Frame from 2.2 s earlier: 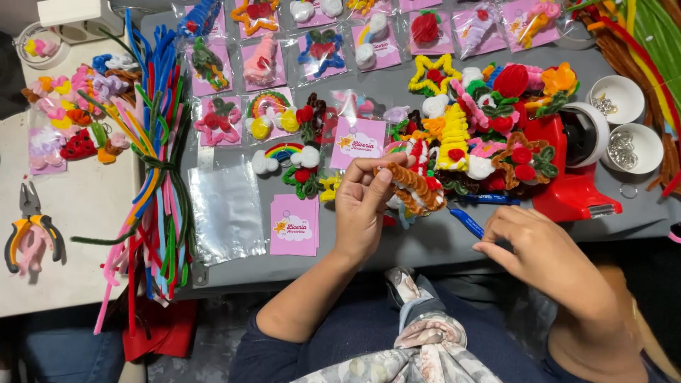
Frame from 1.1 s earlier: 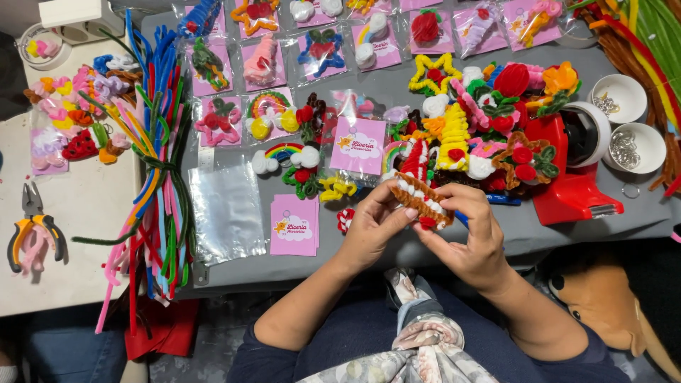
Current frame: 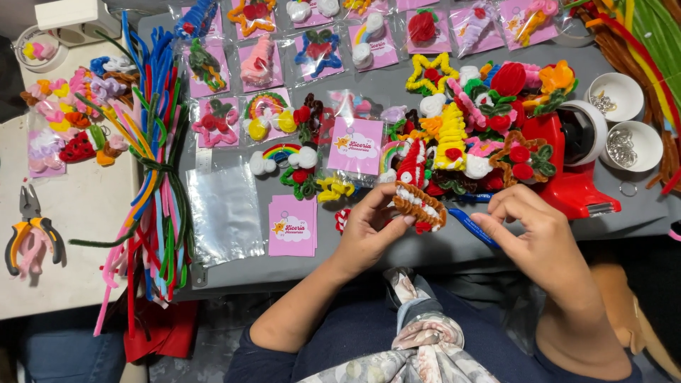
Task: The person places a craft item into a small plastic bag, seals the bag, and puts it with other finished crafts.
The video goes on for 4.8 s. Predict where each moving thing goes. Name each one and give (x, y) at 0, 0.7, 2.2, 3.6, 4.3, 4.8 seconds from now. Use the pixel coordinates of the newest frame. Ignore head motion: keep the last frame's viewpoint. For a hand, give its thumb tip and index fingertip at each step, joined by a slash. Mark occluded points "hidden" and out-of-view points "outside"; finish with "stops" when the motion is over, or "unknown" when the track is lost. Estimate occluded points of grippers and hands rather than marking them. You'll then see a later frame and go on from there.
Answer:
brown pipe-cleaner cake charm: (419, 207) (432, 226) (405, 206) (404, 191) (377, 187) (376, 187)
left hand: (409, 219)/(406, 194) (423, 230)/(429, 210) (398, 212)/(401, 183) (397, 211)/(399, 188) (382, 209)/(382, 174) (382, 210)/(387, 176)
right hand: (476, 221)/(492, 227) (439, 218)/(433, 203) (588, 196)/(579, 192) (633, 135)/(644, 128) (603, 103)/(590, 111) (609, 91)/(600, 103)

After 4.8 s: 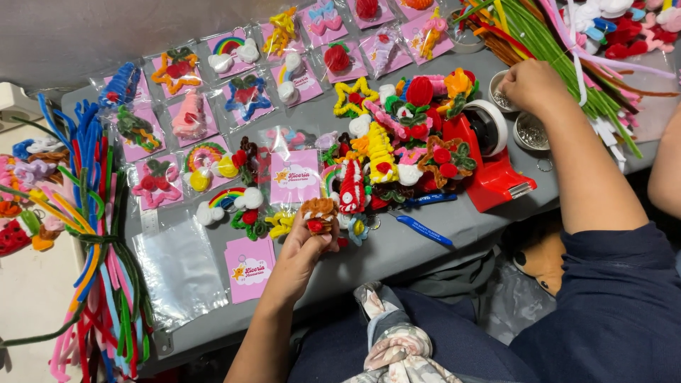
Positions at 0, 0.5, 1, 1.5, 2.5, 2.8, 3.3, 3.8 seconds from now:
brown pipe-cleaner cake charm: (318, 217) (322, 218) (324, 219) (324, 219) (329, 234) (326, 239) (319, 226) (320, 222)
metal key ring: hidden hidden hidden hidden (360, 225) (357, 226) (352, 218) (351, 214)
left hand: (327, 238)/(327, 203) (330, 240)/(334, 207) (331, 241)/(334, 208) (331, 242)/(334, 208) (355, 238)/(352, 219) (351, 238)/(349, 225) (341, 223)/(337, 214) (343, 225)/(337, 216)
right hand: (507, 87)/(503, 99) (504, 105)/(517, 108) (509, 104)/(520, 104) (517, 90)/(516, 96) (363, 222)/(363, 227) (358, 226)/(360, 231) (365, 220)/(352, 215) (359, 215)/(360, 193)

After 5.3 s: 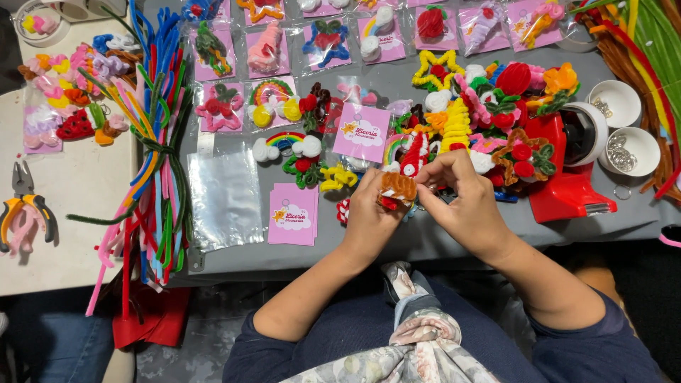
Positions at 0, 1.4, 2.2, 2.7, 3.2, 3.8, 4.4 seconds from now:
brown pipe-cleaner cake charm: (397, 190) (386, 183) (383, 178) (382, 185) (372, 182) (382, 190) (387, 194)
metal key ring: (415, 185) (419, 196) (420, 197) (417, 198) (410, 206) (411, 194) (409, 187)
left hand: (409, 197)/(400, 187) (416, 199)/(398, 172) (391, 185)/(386, 165) (391, 188)/(381, 157) (385, 185)/(365, 160) (394, 193)/(375, 179) (396, 195)/(397, 177)
right hand: (417, 185)/(430, 174) (430, 188)/(429, 190) (424, 194)/(420, 194) (421, 193)/(417, 195) (414, 203)/(412, 204) (415, 196)/(415, 196) (413, 186)/(409, 189)

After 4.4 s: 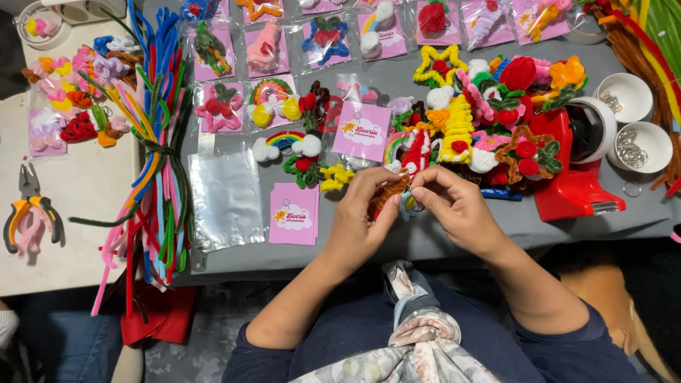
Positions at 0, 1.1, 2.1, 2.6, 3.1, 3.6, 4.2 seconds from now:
brown pipe-cleaner cake charm: (387, 195) (398, 195) (401, 186) (400, 198) (384, 216) (379, 224) (386, 211)
left hand: (397, 196)/(397, 177) (404, 197)/(404, 184) (412, 330)/(429, 244) (408, 202)/(395, 155) (397, 191)/(403, 180) (394, 197)/(401, 187) (405, 199)/(401, 185)
right hand: (414, 186)/(411, 189) (417, 182)/(416, 185) (428, 175)/(425, 177) (425, 188)/(421, 192) (407, 193)/(407, 194) (401, 202)/(403, 203) (409, 196)/(411, 197)

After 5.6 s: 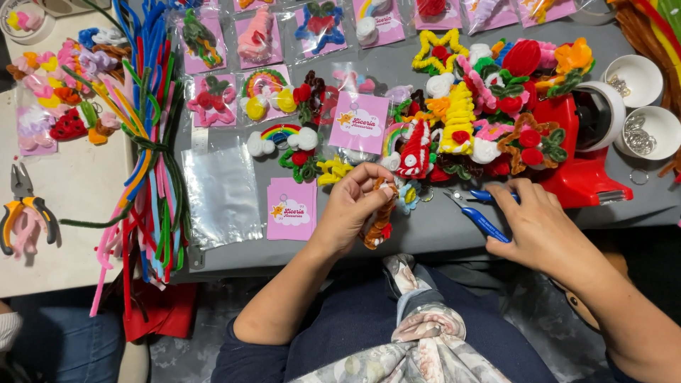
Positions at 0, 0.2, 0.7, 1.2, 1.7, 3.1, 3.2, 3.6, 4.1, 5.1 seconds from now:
brown pipe-cleaner cake charm: (380, 216) (379, 216) (375, 220) (380, 221) (384, 221) (388, 221) (388, 221) (372, 215) (381, 220) (400, 219)
blue-handled cutters: (478, 210) (486, 220) (450, 206) (440, 200) (434, 201) (435, 206) (435, 208) (481, 204) (476, 205) (475, 205)
metal key ring: (390, 188) (390, 189) (392, 195) (395, 194) (397, 192) (399, 190) (398, 191) (379, 183) (393, 188) (404, 186)
left hand: (391, 191)/(390, 181) (393, 192)/(392, 183) (394, 198)/(393, 190) (395, 195)/(393, 187) (395, 198)/(396, 184) (396, 195)/(395, 182) (396, 195)/(395, 184) (377, 185)/(377, 177) (386, 188)/(388, 181) (395, 188)/(398, 183)
right hand: (489, 244)/(488, 189) (500, 254)/(480, 200) (464, 225)/(455, 174) (452, 217)/(448, 166) (450, 221)/(435, 169) (441, 219)/(433, 182) (441, 220)/(431, 183) (478, 219)/(495, 187) (469, 218)/(488, 188) (398, 237)/(405, 203)

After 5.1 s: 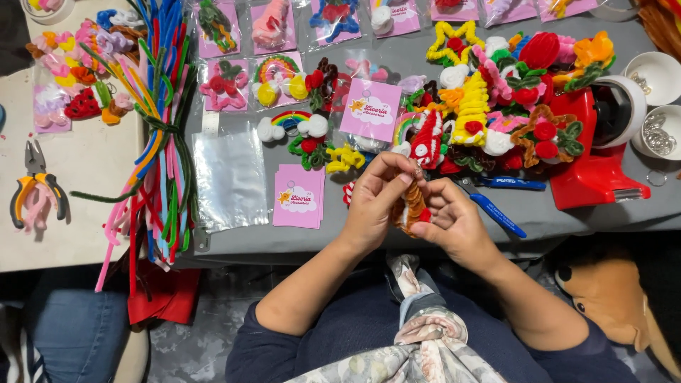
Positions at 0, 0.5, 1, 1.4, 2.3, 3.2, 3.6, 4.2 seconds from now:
brown pipe-cleaner cake charm: (411, 206) (414, 207) (409, 213) (421, 221) (416, 105) (433, 45) (460, 35) (434, 58)
metal key ring: (417, 172) (398, 170) (408, 188) (433, 192) (459, 65) (496, 0) outside (501, 10)
small clear bag with pink card: (369, 110) (369, 110) (369, 110) (369, 110) (373, 111) (377, 113) (382, 136) (374, 135)
left hand: (408, 174)/(410, 169) (392, 177)/(385, 162) (406, 191)/(399, 176) (430, 192)/(427, 178) (352, 80)/(355, 78) (370, 89)/(364, 92) (384, 117)/(369, 114) (374, 82)/(375, 84)
right hand: (408, 225)/(416, 192) (414, 224)/(422, 201) (409, 228)/(415, 198) (419, 206)/(415, 208) (443, 73)/(432, 73) (493, 3)/(476, 17) outside/(509, 1) (487, 17)/(475, 30)

